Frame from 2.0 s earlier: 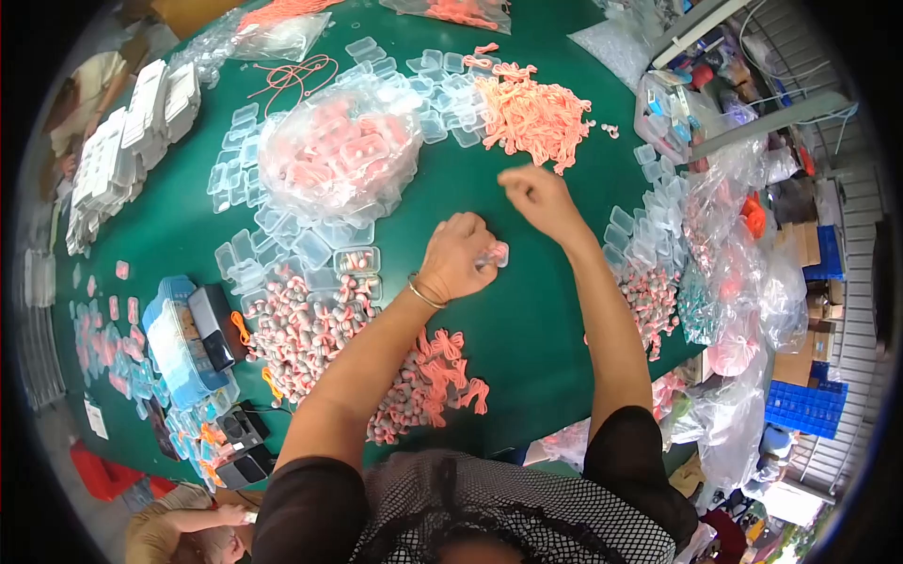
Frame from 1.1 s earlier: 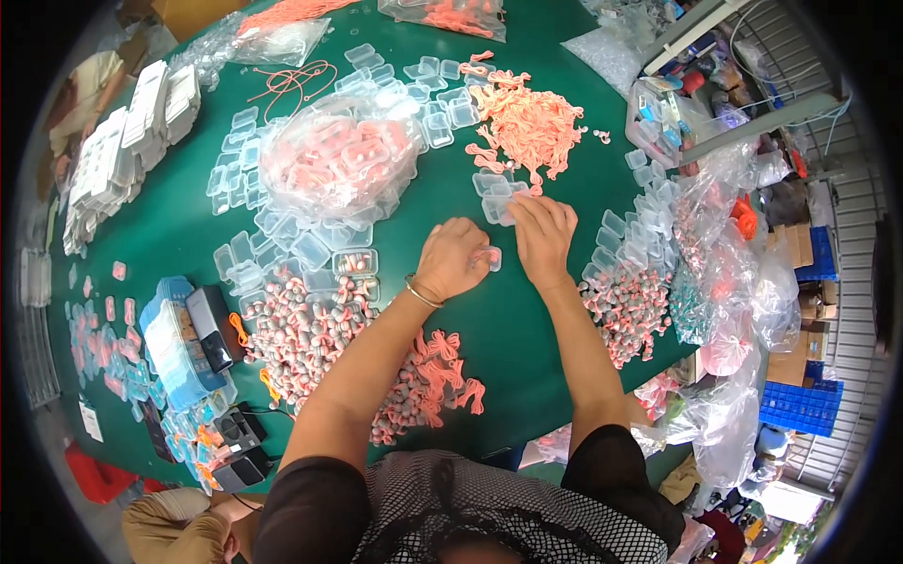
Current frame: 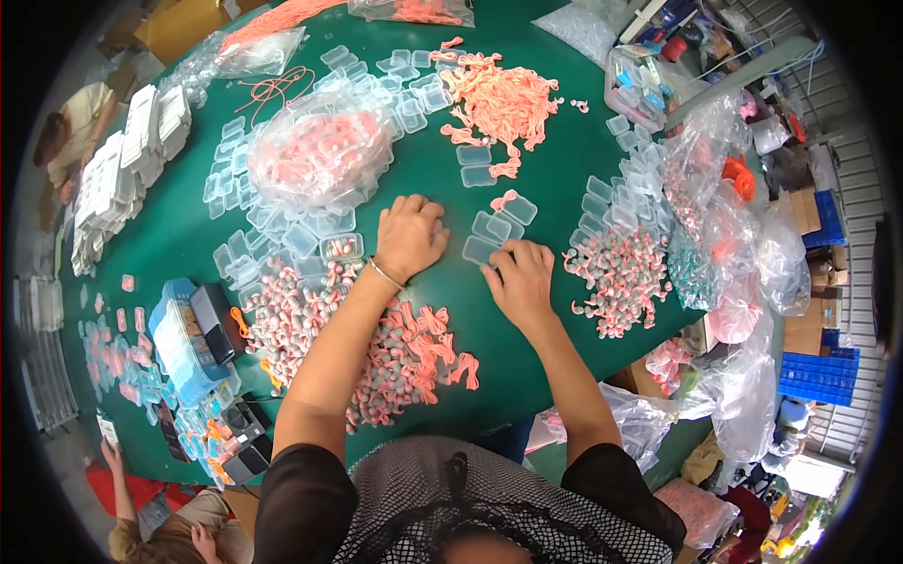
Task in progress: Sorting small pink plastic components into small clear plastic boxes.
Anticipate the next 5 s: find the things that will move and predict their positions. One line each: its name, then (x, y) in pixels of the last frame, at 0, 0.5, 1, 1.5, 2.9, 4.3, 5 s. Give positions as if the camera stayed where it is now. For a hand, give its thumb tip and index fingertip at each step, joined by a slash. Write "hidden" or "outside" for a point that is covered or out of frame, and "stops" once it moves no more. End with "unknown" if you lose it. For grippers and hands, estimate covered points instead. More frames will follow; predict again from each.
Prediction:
small pink cord bundle: (502, 200) (502, 200) (502, 200) (502, 200) (503, 200) (473, 258) (482, 258)
pink and grey earplug: (583, 106) (583, 106) (583, 106) (584, 114) (475, 257) hidden hidden
left hand: (441, 233)/(440, 216) (483, 146)/(476, 142) (487, 137)/(478, 136) (468, 204)/(470, 196) (463, 275)/(458, 253) (466, 271)/(466, 243) (467, 272)/(472, 242)
right hand: (488, 273)/(496, 263) (482, 283)/(489, 265) (572, 142)/(573, 137) (583, 118)/(587, 116) (517, 206)/(515, 187) (489, 260)/(486, 258) (500, 240)/(504, 221)

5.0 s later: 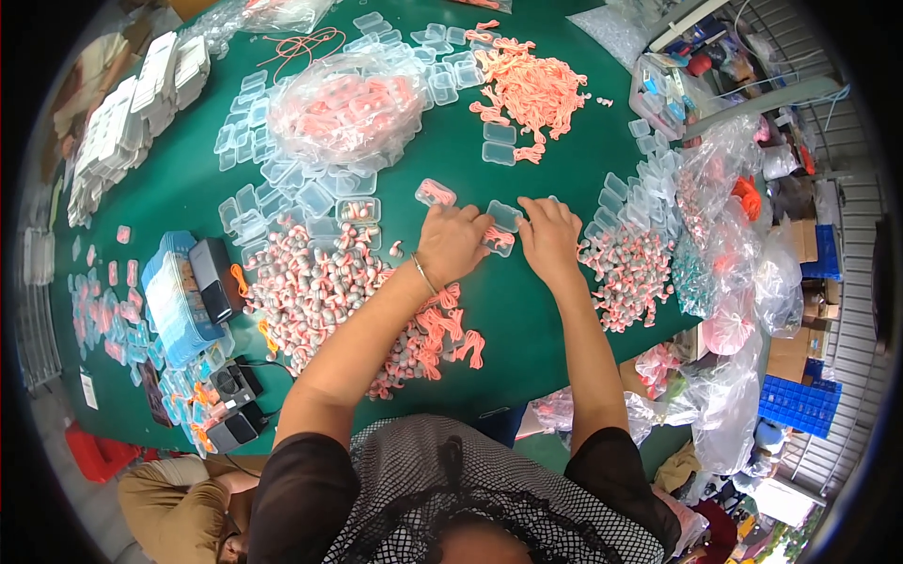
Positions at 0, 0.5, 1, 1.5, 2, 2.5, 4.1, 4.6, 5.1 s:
clear hinged plastic box: (501, 230) (498, 238) (481, 229) (456, 217) stops
clear hinged plastic box: (543, 214) (543, 214) (543, 214) (521, 216) stops
small pink cord bundle: (498, 238) (496, 238) (481, 229) (468, 222) (454, 216) stops
pink and grey earplug: (601, 100) (601, 100) (601, 100) (601, 100) (601, 100) (599, 108) (519, 234) stops
left hand: (482, 251)/(490, 221) (490, 244)/(494, 222) (471, 239)/(471, 227) (487, 185)/(488, 177) (521, 133)/(516, 129) (504, 175)/(505, 168) (509, 237)/(508, 232) (501, 240)/(509, 212) (507, 242)/(515, 219)
right hand: (518, 222)/(524, 205) (501, 261)/(505, 232) (502, 239)/(508, 212) (523, 223)/(523, 203) (539, 200)/(540, 182) (606, 112)/(603, 108) (523, 244)/(526, 237) (524, 237)/(525, 232) (526, 236)/(523, 231)

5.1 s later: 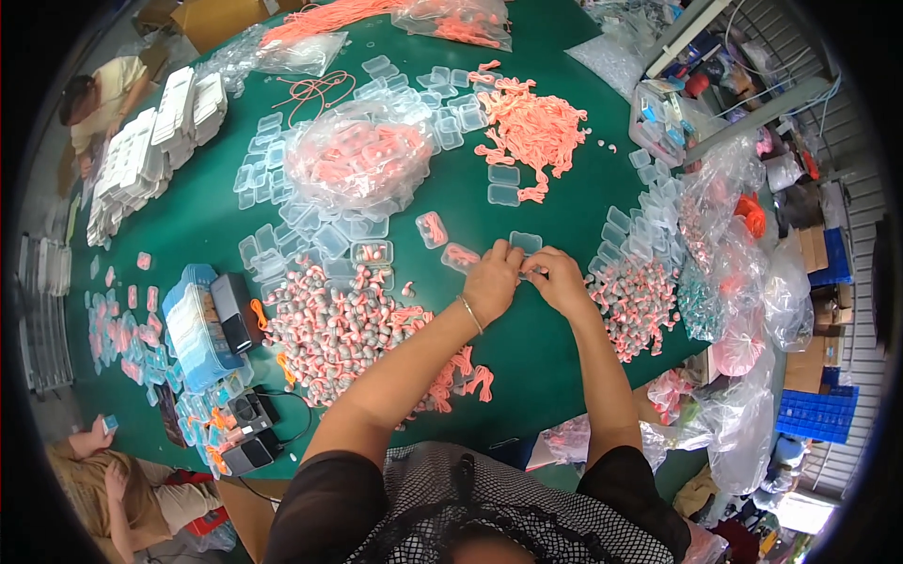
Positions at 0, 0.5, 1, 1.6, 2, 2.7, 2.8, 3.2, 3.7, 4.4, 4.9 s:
clear plastic box with pink contents: (432, 228) (432, 228) (432, 228) (432, 228) (432, 228) (427, 221) (426, 221) (453, 233) (488, 248) (365, 126) hidden
clear hinged plastic box: (460, 258) (460, 258) (460, 258) (460, 258) (460, 258) hidden hidden hidden (492, 242) (361, 122) hidden
clear hinged plastic box: (523, 257) (524, 258) (524, 256) (528, 264) (530, 304) (484, 255) (477, 253) (492, 255) (500, 247) (361, 126) hidden
small pink cord bundle: (531, 195) (529, 197) (522, 266) (522, 270) hidden hidden hidden hidden hidden hidden hidden
left hand: (513, 279)/(520, 256) (512, 280)/(519, 253) (514, 278)/(518, 242) (517, 272)/(523, 238) (527, 303)/(522, 292) (462, 264)/(464, 240) (462, 266)/(460, 238) (474, 261)/(464, 234) (501, 262)/(496, 237) (377, 139)/(363, 112) (376, 150)/(364, 118)
right hand: (531, 272)/(528, 267) (535, 202)/(536, 195) (529, 266)/(528, 261) (540, 259)/(538, 246) (535, 303)/(535, 293) (485, 264)/(494, 243) (479, 268)/(488, 246) (496, 262)/(502, 248) (502, 260)/(509, 243) (494, 264)/(501, 245) (497, 268)/(504, 247)

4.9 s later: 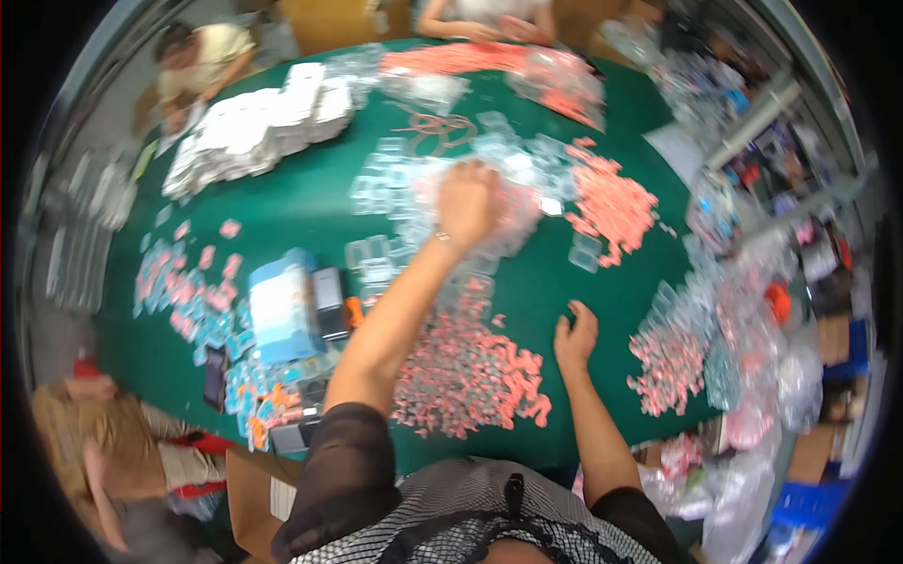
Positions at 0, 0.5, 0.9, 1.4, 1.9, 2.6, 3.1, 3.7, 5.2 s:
clear hinged plastic box: (586, 251) (583, 253) (581, 264) (602, 278) (582, 303) (582, 303) (582, 303) (582, 301) (590, 305)
small pink cord bundle: hidden (610, 256) (610, 256) (610, 256) (610, 256) (610, 256) (610, 256) (610, 256) (583, 311)
pink and grey earplug: (661, 225) (661, 225) (661, 225) (661, 225) (661, 225) (642, 243) (622, 289) (581, 314) hidden
left hand: (497, 201)/(492, 172) (577, 262)/(581, 246) (572, 272)/(575, 250) (580, 252)/(583, 244) (590, 230)/(587, 224) (580, 250)/(579, 248) (571, 285)/(573, 281) (566, 319)/(573, 312) (579, 325)/(589, 289)
right hand: (564, 319)/(574, 303) (557, 325)/(567, 308) (585, 282)/(600, 257) (587, 298)/(597, 284) (627, 275)/(628, 270) (641, 247)/(642, 243) (619, 291)/(623, 287) (577, 320)/(582, 316) (603, 300)/(604, 289)

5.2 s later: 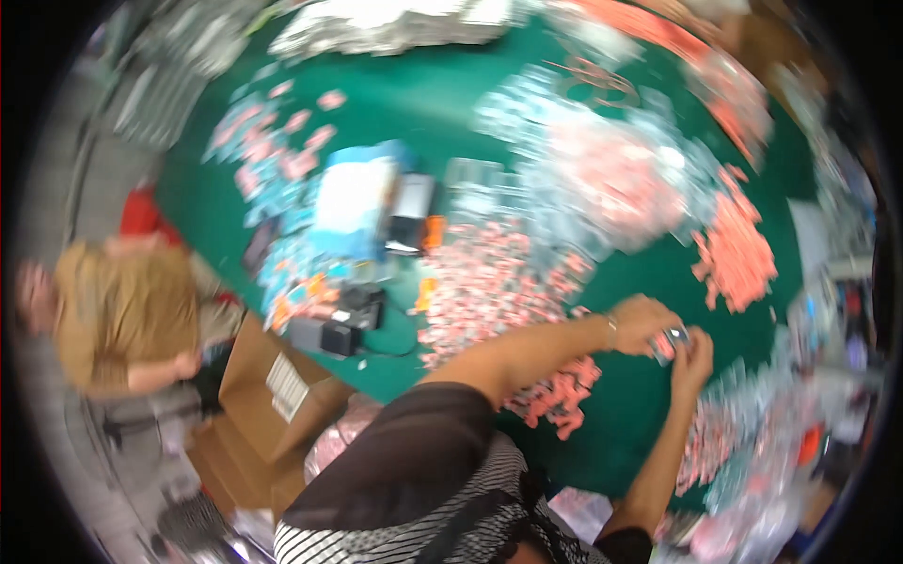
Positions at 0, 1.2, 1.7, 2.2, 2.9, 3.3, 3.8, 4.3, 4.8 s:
clear hinged plastic box: (670, 341) (680, 282) hidden hidden hidden hidden hidden hidden hidden
clear hinged plastic box: hidden hidden hidden hidden hidden (616, 248) (661, 325) stops
clear plastic bag of filled boxes: (614, 176) (614, 176) (634, 187) (614, 177) (636, 168) (625, 161) stops
left hand: (649, 354)/(677, 324) (665, 289)/(669, 272) (620, 156)/(615, 138) (585, 111)/(585, 111) (603, 153)/(599, 110) (591, 242)/(597, 235) (648, 287)/(655, 280) (698, 245)/(699, 244) (703, 238)/(700, 231)
right hand: (682, 342)/(690, 332) (663, 342)/(669, 332) (666, 345)/(669, 333) (678, 178)/(676, 176) (649, 271)/(655, 256) (628, 258)/(636, 246) (662, 338)/(662, 349) (660, 346)/(659, 354) (661, 350)/(661, 356)

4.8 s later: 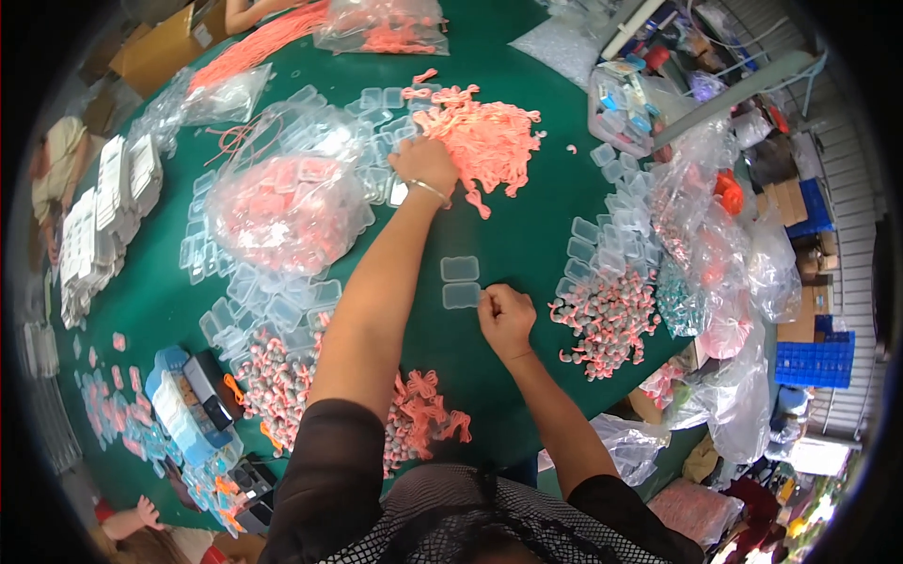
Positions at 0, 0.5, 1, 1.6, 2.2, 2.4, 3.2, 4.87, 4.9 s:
small pink cord bundle: (478, 204) (478, 204) (478, 204) (478, 204) (478, 220) (465, 286) (460, 299) hidden hidden
pink and grey earplug: (571, 148) (575, 153) (525, 200) (457, 301) (460, 299) (460, 299) hidden hidden hidden
left hand: (443, 163)/(436, 158) (439, 166)/(436, 161) (450, 227)/(451, 223) (455, 307)/(453, 288) (457, 312)/(453, 278) (458, 311)/(454, 278) (457, 308)/(457, 275) (451, 286)/(450, 280) (452, 285)/(451, 280)
right hand: (485, 294)/(489, 299) (574, 154)/(575, 147) (524, 204)/(523, 196) (470, 301)/(463, 293) (484, 227)/(488, 220) (481, 283)/(482, 277) (474, 297)/(474, 276) (460, 283)/(453, 279) (460, 283)/(454, 279)

